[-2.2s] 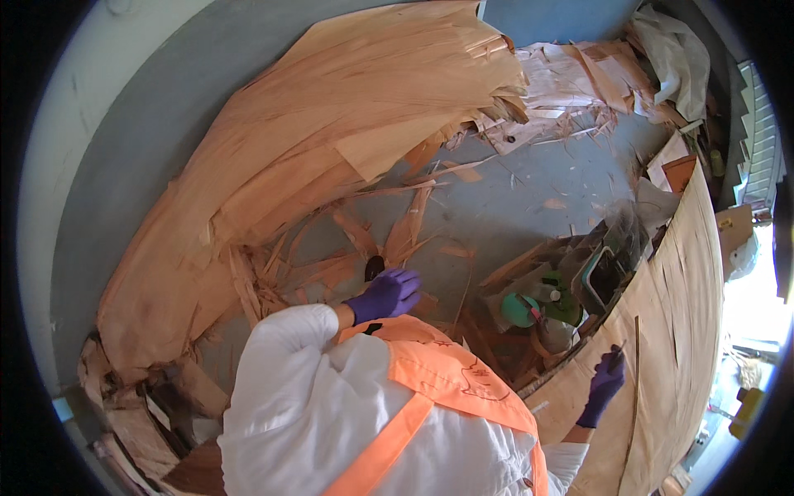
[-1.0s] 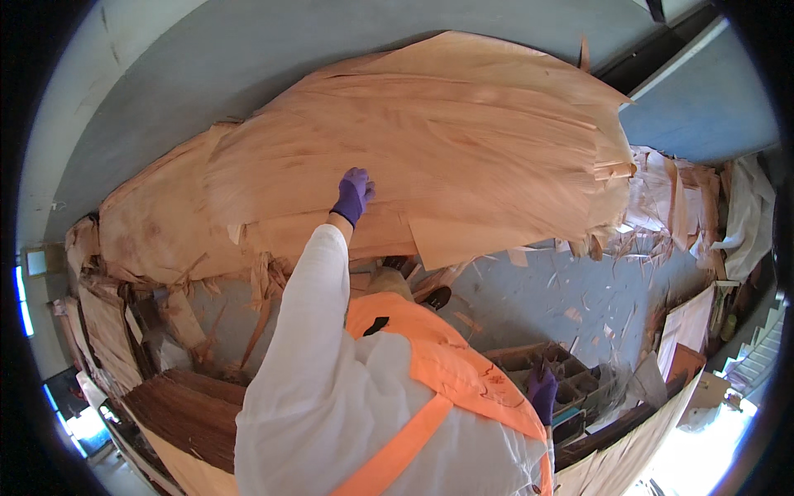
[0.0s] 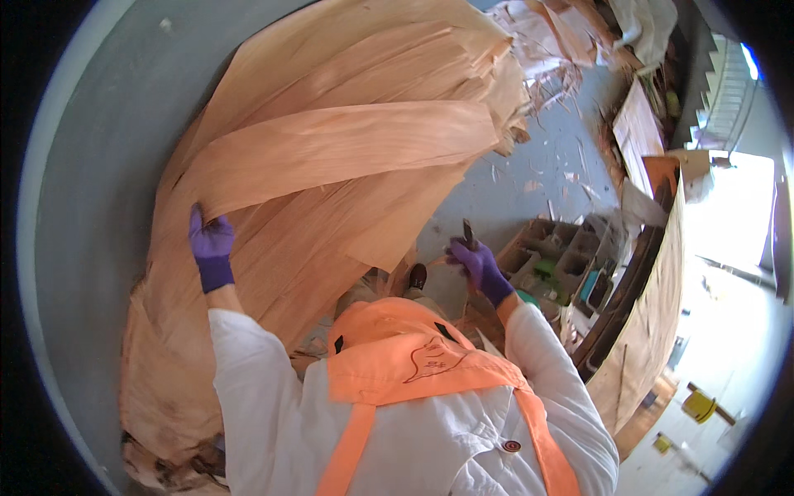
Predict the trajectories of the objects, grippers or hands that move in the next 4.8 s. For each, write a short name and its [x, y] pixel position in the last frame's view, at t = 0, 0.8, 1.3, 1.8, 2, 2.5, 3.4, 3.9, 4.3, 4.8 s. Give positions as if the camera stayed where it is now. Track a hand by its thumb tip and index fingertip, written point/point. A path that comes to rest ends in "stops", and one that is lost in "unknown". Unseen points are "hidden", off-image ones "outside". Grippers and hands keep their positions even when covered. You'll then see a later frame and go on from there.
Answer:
wooden-handled knife: [469, 238] [639, 291] [650, 379] [604, 390] [580, 413] [592, 381] [583, 390] [579, 367] [579, 363] [575, 380]
long reddish veneer strip: [347, 141] [489, 189] [644, 313] [610, 341] [589, 343] [554, 345] [566, 354] [562, 347] stops
left hand: [191, 210]/[199, 198] [200, 312]/[224, 271] [472, 303]/[466, 269] [583, 354]/[602, 357] [575, 362]/[592, 363] [545, 366]/[561, 362] [575, 366]/[582, 358] stops
right hand: [455, 244]/[452, 241] [652, 282]/[645, 272] [651, 363]/[654, 356] [608, 386]/[607, 377] [580, 410]/[577, 401] [589, 383]/[592, 376] [583, 394]/[581, 381] [574, 376]/[580, 368] [574, 373]/[578, 369] [576, 388]/[578, 383]

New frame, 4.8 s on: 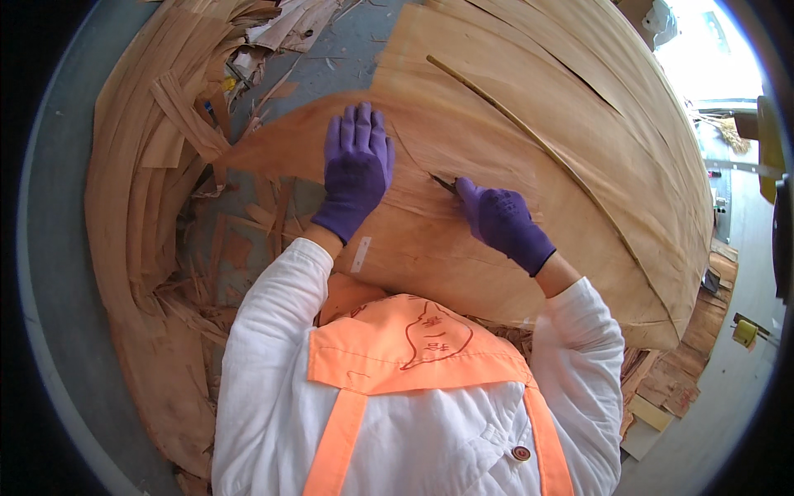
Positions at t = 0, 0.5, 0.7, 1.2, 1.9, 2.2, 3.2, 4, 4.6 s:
wooden-handled knife: [450, 187] [466, 179] [509, 169] [520, 141] [423, 121] [504, 160] [439, 146] [461, 158] [461, 158]
long reddish veneer strip: [391, 151] [391, 151] [391, 151] [391, 151] [391, 151] [391, 151] [391, 151] [387, 116] [363, 124]
left hand: [388, 140]/[378, 111] [422, 176]/[428, 152] [421, 178]/[428, 153] [422, 177]/[432, 151] [425, 180]/[430, 154] [422, 179]/[430, 151] [421, 182]/[428, 153] [390, 172]/[393, 142] [320, 137]/[324, 104]
right hand: [468, 205]/[466, 194] [493, 183]/[487, 177] [531, 168]/[526, 167] [530, 148]/[527, 141] [440, 123]/[439, 117] [516, 171]/[516, 163] [454, 160]/[458, 134] [546, 156]/[546, 148] [596, 138]/[601, 134]

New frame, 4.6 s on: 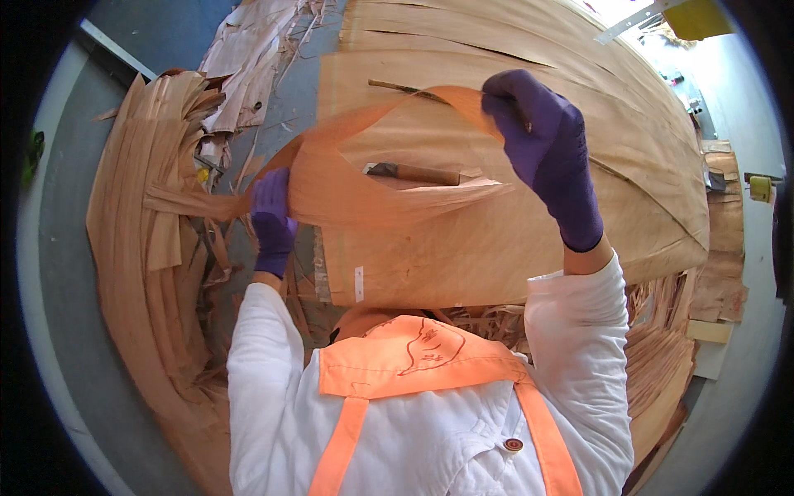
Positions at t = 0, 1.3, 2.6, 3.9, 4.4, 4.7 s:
long reddish veneer strip: [329, 174] [400, 46] stops
white perforated tape strip: [630, 21] [630, 21] [560, 203] [361, 199] [365, 209] [373, 201]
left hand: [292, 199]/[284, 170] [489, 7]/[491, 6] [609, 21]/[596, 25] [341, 184]/[350, 163] [341, 199]/[358, 170] [342, 197]/[358, 172]
right hand: [496, 104]/[498, 98] [622, 122]/[635, 110] [564, 225]/[555, 222] [368, 205]/[363, 214] [370, 218]/[370, 225] [390, 213]/[393, 222]

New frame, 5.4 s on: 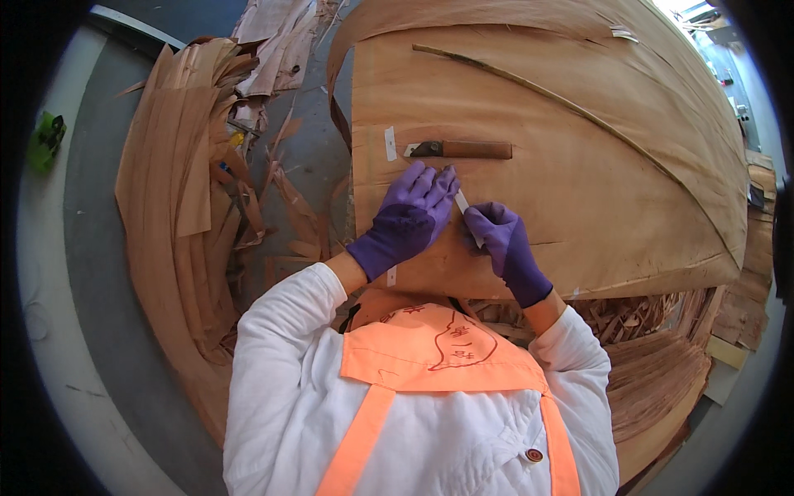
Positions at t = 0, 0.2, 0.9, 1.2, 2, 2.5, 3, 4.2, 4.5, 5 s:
wooden-handled knife: [459, 150] [459, 150] [484, 148] [458, 189] [432, 127] [432, 127] [413, 142] [464, 142] [548, 195] [719, 86]
white perforated tape strip: [462, 202] [466, 208] [537, 181] [527, 166] [507, 147] [456, 134] [396, 122] [381, 123] hidden hidden
left hand: [443, 208]/[454, 180] [442, 209]/[453, 179] [457, 165]/[472, 144] [463, 167]/[476, 148] [477, 169]/[502, 145] [455, 164]/[470, 138] [341, 138]/[342, 116] [360, 127]/[381, 105] [411, 132]/[403, 97] [460, 11]/outside
right hand: [471, 210]/[469, 220] [480, 218]/[478, 226] [552, 198]/[546, 204] [541, 179]/[535, 186] [507, 153]/[513, 164] [530, 151]/[522, 144] [402, 122]/[405, 112] [464, 167]/[472, 151] [562, 189]/[542, 170] [708, 78]/[714, 67]

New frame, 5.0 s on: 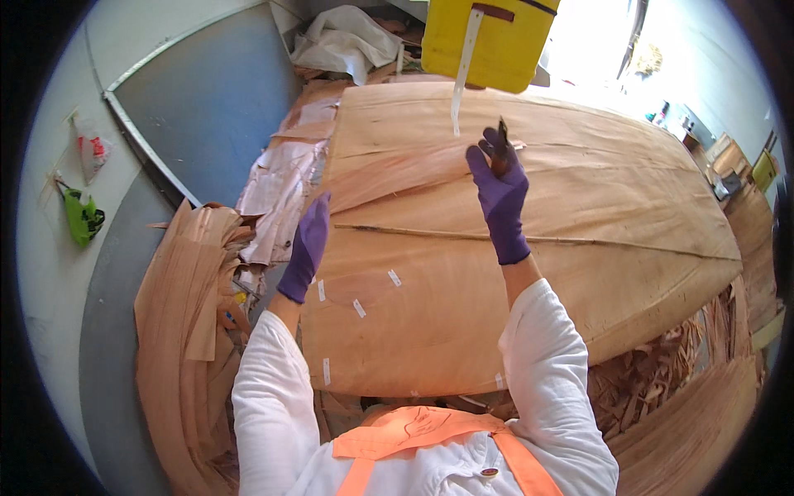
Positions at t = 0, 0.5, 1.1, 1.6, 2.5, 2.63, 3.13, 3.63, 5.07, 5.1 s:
wooden-handled knife: [499, 148] [487, 240] [488, 346] [476, 342] [476, 364] [478, 366] [498, 344] [393, 267] [545, 346] [549, 348]
white perforated tape strip: [463, 74] [457, 186] [466, 328] [441, 346] [450, 351] [452, 359] [476, 355] [366, 272] [533, 334] [538, 337]
left hand: [328, 208]/[329, 195] [455, 161]/[451, 155] [406, 238]/[403, 221] [428, 361]/[428, 342] [424, 356]/[433, 339] [429, 357]/[443, 340] [433, 358]/[449, 343] [356, 305]/[362, 289] [394, 296]/[402, 277] [407, 299]/[414, 280]
right hand: [471, 156]/[484, 139] [457, 241]/[452, 238] [477, 340]/[470, 346] [455, 344]/[450, 351] [462, 368]/[455, 366] [461, 373]/[458, 375] [489, 359]/[490, 361] [374, 273]/[375, 281] [536, 339]/[529, 336] [540, 342]/[534, 339]

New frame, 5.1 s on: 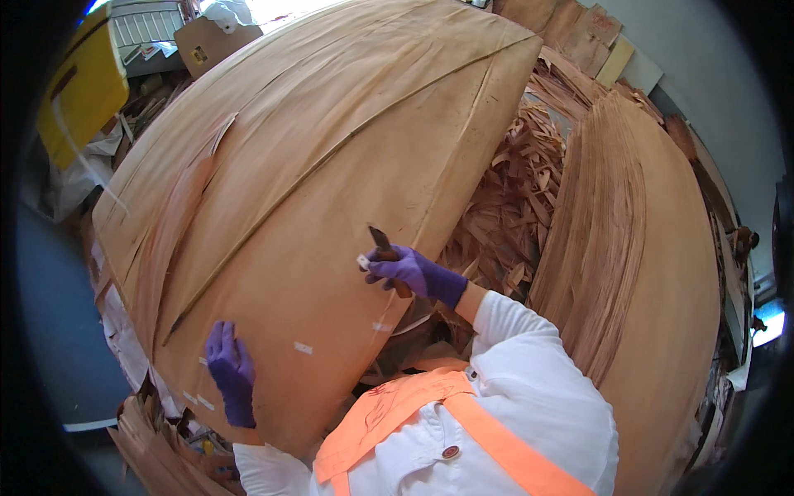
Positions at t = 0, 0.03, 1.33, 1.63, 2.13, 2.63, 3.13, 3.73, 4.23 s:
wooden-handled knife: [388, 255] [395, 254] [514, 133] [485, 82] [431, 50] [399, 49] [409, 59] [527, 75] [520, 12]
white perforated tape strip: [363, 262] [370, 259] [497, 131] [473, 85] [426, 57] [398, 57] [403, 66] hidden hidden
left hand: [240, 343]/[228, 325] [249, 337]/[236, 318] [412, 154]/[397, 135] [411, 155]/[398, 135] [412, 71]/[391, 60] [410, 72]/[392, 64] [410, 70]/[393, 63] [399, 73]/[397, 68] [447, 5]/[438, 2]
right hand: [369, 263]/[364, 263] [378, 261]/[372, 261] [505, 132]/[499, 131] [480, 85]/[475, 85] [429, 54]/[426, 55] [400, 53]/[401, 55] [412, 62]/[417, 59] [526, 79]/[524, 80] [513, 11]/[507, 10]

